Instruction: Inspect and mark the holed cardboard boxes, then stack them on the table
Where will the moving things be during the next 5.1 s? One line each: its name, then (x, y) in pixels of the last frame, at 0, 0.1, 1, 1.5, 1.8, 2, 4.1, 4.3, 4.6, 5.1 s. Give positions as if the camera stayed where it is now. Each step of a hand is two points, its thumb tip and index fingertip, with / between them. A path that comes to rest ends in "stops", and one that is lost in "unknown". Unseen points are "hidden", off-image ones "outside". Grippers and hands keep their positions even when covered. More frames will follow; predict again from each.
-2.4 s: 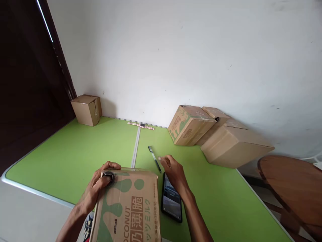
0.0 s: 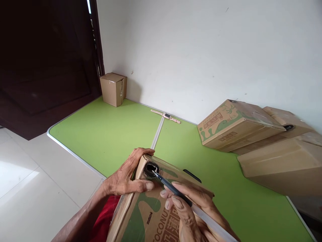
green-printed coconut cardboard box: (151, 208) (151, 208) (162, 205) (160, 196) (156, 198) (151, 199) hidden hidden (134, 192) (156, 204)
black and clear pen: (191, 204) (191, 206) (300, 202) (179, 147) stops
black smartphone: (193, 177) (193, 177) (193, 177) (193, 177) (193, 177) (190, 188) (157, 192) (159, 192) (185, 203) (241, 227)
left hand: (155, 187)/(155, 154) (154, 187)/(155, 155) (148, 185)/(152, 155) (146, 172)/(147, 153) (142, 169)/(144, 152) (140, 166)/(142, 151) unknown
right hand: (174, 193)/(174, 184) (170, 193)/(170, 185) (218, 159)/(208, 158) (170, 150)/(173, 150) (186, 163)/(192, 169) (182, 188)/(200, 198) (179, 198)/(164, 172) (181, 204)/(171, 177) unknown

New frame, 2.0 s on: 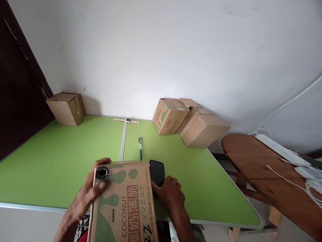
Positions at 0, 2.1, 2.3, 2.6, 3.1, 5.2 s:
green-printed coconut cardboard box: (123, 203) hidden hidden (106, 205) (128, 204) (115, 174)
black smartphone: (157, 175) (122, 193) (125, 192) (143, 189) (173, 185) (159, 172)
right hand: (153, 178)/(167, 179) (139, 188)/(128, 173) (143, 192)/(134, 174) unknown

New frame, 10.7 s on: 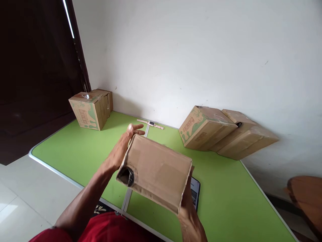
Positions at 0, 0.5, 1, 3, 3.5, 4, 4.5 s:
plain brown cardboard box with corner hole: (156, 171) (140, 211) outside outside outside outside (153, 234)
left hand: (131, 124)/(144, 126) (168, 146)/(173, 154) (217, 197)/(206, 181) (147, 229)/(158, 220) (141, 227)/(153, 221) (143, 234)/(152, 219) (146, 233)/(155, 219)

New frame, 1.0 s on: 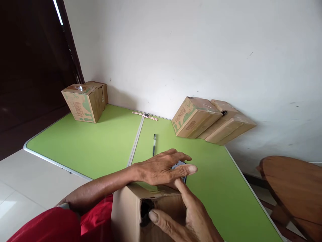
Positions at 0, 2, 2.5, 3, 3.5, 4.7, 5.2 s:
plain brown cardboard box with corner hole: (143, 215) (153, 203) (151, 205) (153, 207) (147, 199) (145, 207) (149, 204)
left hand: (199, 167)/(193, 159) (142, 194)/(151, 189) (137, 195)/(147, 190) (138, 199)/(146, 189) (141, 198)/(149, 189) (135, 238)/(138, 170) outside/(141, 172)

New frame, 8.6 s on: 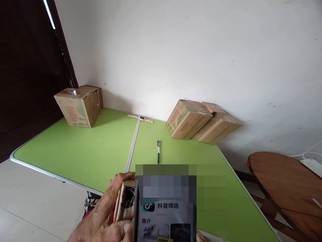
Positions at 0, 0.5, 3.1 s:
plain brown cardboard box with corner hole: hidden (141, 217) (60, 122)

